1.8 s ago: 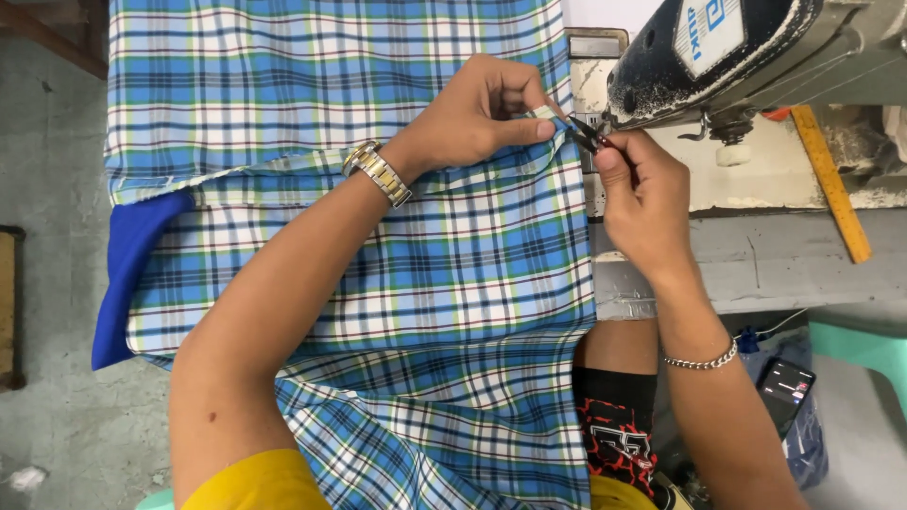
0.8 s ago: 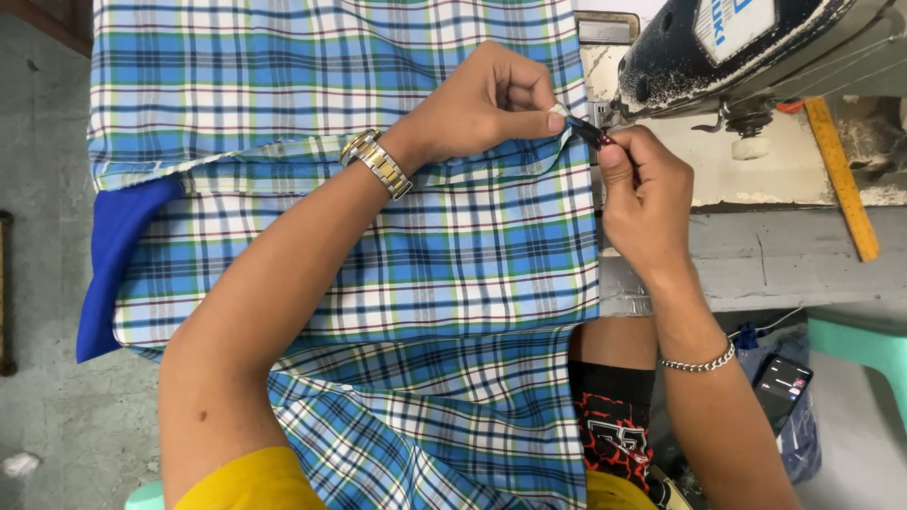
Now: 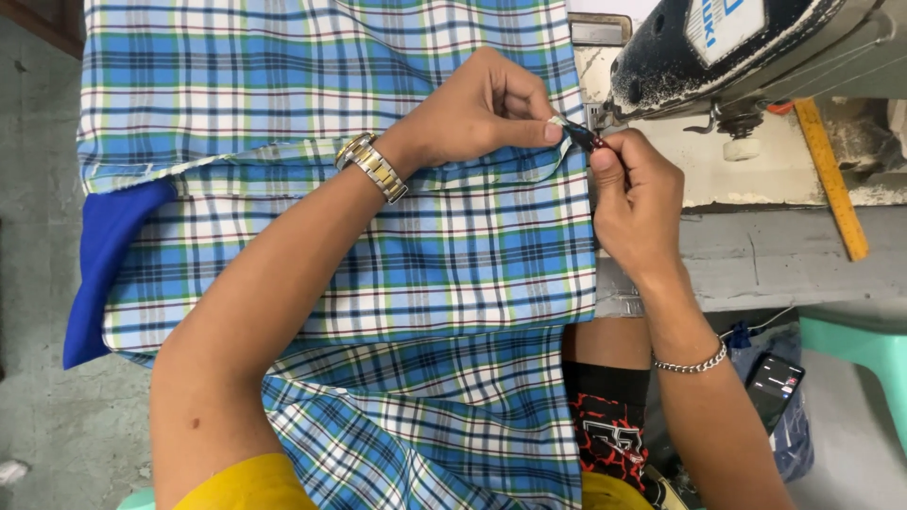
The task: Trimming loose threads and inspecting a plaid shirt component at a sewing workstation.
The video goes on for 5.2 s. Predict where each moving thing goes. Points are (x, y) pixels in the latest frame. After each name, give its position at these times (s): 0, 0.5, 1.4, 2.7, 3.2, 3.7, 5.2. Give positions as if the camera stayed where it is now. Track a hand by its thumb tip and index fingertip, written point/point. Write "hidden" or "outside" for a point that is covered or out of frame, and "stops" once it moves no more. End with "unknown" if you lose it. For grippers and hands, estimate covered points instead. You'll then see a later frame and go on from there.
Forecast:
red-handled thread snips: (597, 143) (596, 144) (593, 146) (597, 148) (628, 140) (630, 145) (603, 139)
left hand: (570, 137)/(546, 153) (571, 141)/(558, 154) (573, 147)/(545, 166) (574, 148)/(547, 166) (561, 140)/(578, 140) (565, 133)/(547, 144) (574, 124)/(556, 130)
right hand: (600, 149)/(596, 164) (594, 151)/(593, 165) (596, 153)/(594, 174) (593, 154)/(595, 175) (636, 150)/(616, 165) (634, 153)/(620, 172) (607, 144)/(603, 164)

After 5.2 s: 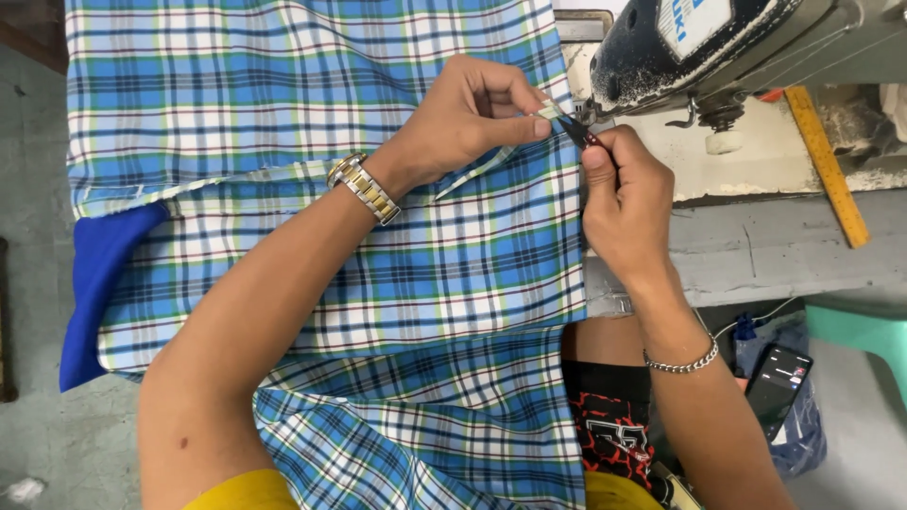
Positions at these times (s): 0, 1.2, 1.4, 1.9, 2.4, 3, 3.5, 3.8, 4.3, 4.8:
red-handled thread snips: (588, 140) (587, 142) (587, 143) (586, 147) (586, 146) (587, 148) (711, 184) (795, 197) stops
blue plaid shirt piece: (337, 241) (327, 227) (327, 227) (327, 226) (327, 227) (329, 226) (330, 221) (342, 211) stops
left hand: (556, 127)/(538, 134) (553, 136)/(553, 125) (554, 141)/(554, 128) (553, 147)/(556, 135) (556, 148)/(557, 138) (557, 152)/(558, 143) (549, 148)/(572, 141) (553, 171)/(561, 132) (559, 157)/(563, 97) (559, 157)/(562, 120)
right hand: (592, 145)/(590, 165) (589, 145)/(583, 167) (587, 146)/(581, 170) (582, 150)/(577, 172) (580, 151)/(577, 174) (589, 149)/(580, 173) (699, 185)/(712, 180) (776, 192)/(807, 175) (658, 204)/(683, 173) (656, 204)/(681, 178)

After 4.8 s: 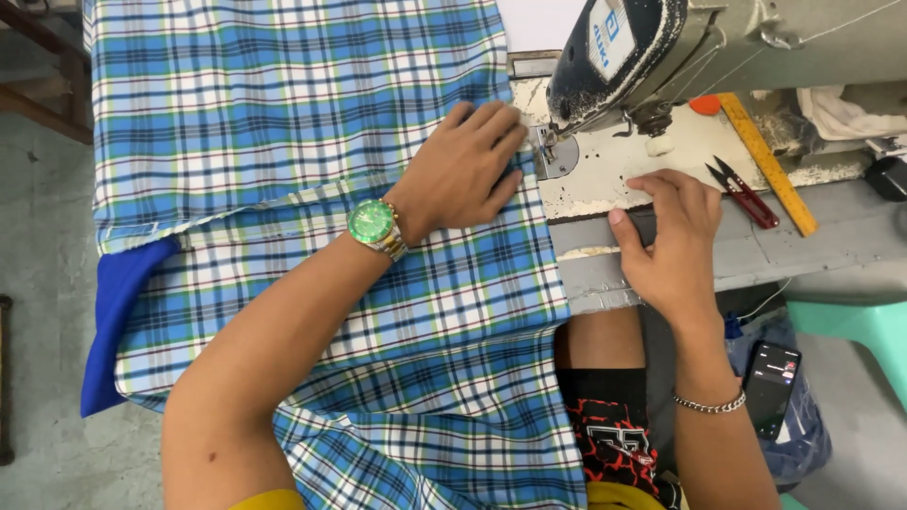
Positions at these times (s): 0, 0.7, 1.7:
left hand: (524, 177)/(524, 145) (529, 170)/(540, 125) (542, 180)/(554, 147)
right hand: (615, 212)/(633, 187) (891, 294)/(869, 307) outside

